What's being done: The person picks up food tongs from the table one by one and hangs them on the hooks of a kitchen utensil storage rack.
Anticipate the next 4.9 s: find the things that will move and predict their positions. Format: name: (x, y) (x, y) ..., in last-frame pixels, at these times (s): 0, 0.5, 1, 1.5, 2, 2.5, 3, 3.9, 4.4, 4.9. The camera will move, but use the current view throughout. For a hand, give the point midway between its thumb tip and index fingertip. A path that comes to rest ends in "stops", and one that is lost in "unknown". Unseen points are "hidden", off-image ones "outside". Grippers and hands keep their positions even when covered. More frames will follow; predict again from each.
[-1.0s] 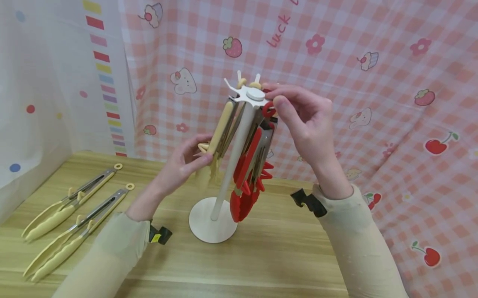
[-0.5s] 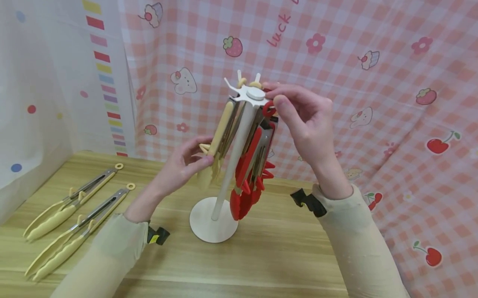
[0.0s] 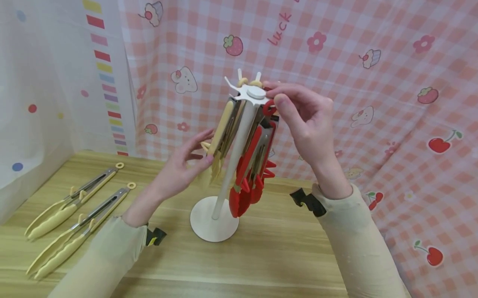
yellow silicone and steel tongs: (79, 232) (79, 232) (79, 232) (79, 232) (79, 232) (79, 232) (79, 232) (88, 231) stops
left hand: (214, 143) (203, 147) (189, 151) (164, 157) (148, 164) (134, 181) (128, 192) (118, 203) unknown

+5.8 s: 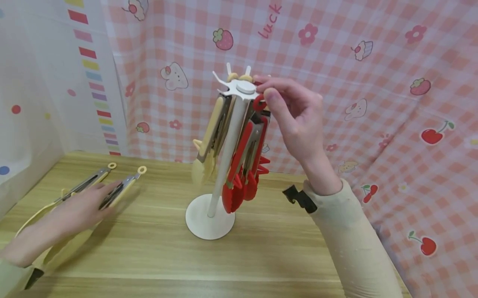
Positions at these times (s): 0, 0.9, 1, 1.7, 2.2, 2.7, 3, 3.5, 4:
yellow silicone and steel tongs: (97, 215) (116, 198) (121, 195) (132, 182) (147, 172) (159, 163) (164, 159) (172, 152) (180, 148)
left hand: (123, 192) (137, 178) (139, 177) (145, 165) (156, 158) (165, 153) (170, 151) (180, 144) (187, 139)

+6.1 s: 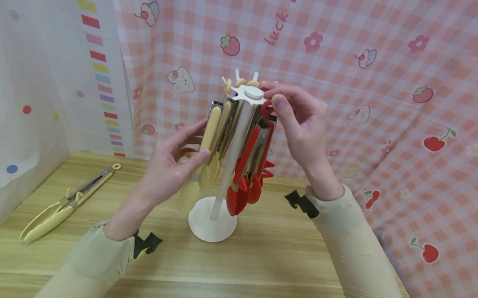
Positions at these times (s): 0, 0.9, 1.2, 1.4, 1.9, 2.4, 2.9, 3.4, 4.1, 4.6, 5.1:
yellow silicone and steel tongs: (205, 147) (210, 149) (212, 149) (213, 150) stops
left hand: (210, 137) (214, 139) (215, 139) (216, 139) (219, 141) (219, 142) (215, 144) (193, 144) (171, 149) (159, 154) (143, 159)

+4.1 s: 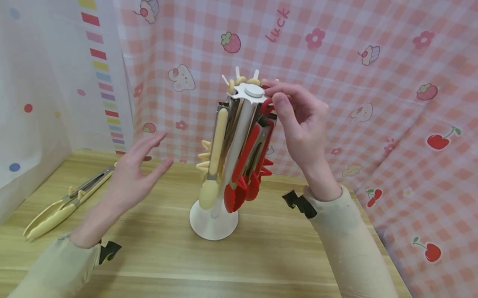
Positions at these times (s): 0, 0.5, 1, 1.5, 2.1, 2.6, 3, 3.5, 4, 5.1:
yellow silicone and steel tongs: (72, 200) (72, 200) (72, 200) (72, 200) (72, 200) (77, 198) (76, 199) (76, 199) (76, 199) (95, 187)
left hand: (171, 147) (160, 152) (144, 157) (129, 162) (119, 169) (108, 176) (103, 181) (95, 187) (95, 187) (111, 177)

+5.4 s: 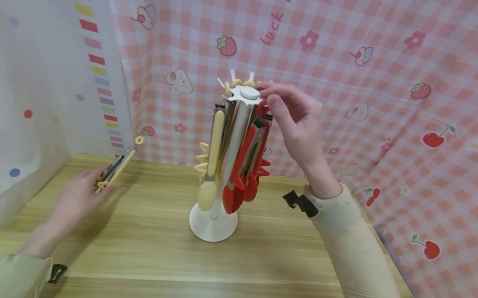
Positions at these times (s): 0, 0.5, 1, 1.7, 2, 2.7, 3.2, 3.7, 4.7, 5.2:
yellow silicone and steel tongs: (104, 181) (126, 170) (146, 161) (167, 160) (175, 158) (193, 157) (196, 154) (202, 155) (208, 155) (212, 156)
left hand: (119, 174) (133, 167) (151, 161) (170, 166) (177, 166) (191, 166) (195, 162) (198, 163) (203, 164) (210, 166)

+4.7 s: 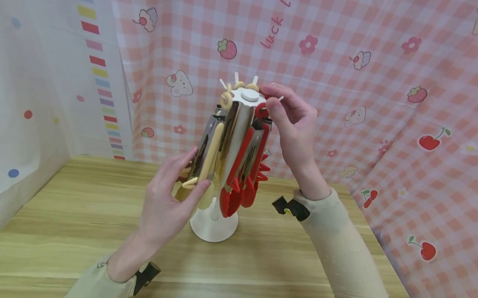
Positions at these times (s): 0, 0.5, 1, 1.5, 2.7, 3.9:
yellow silicone and steel tongs: (209, 156) (213, 157) (217, 158) (221, 158) stops
left hand: (204, 165) (210, 167) (215, 167) (218, 166) stops

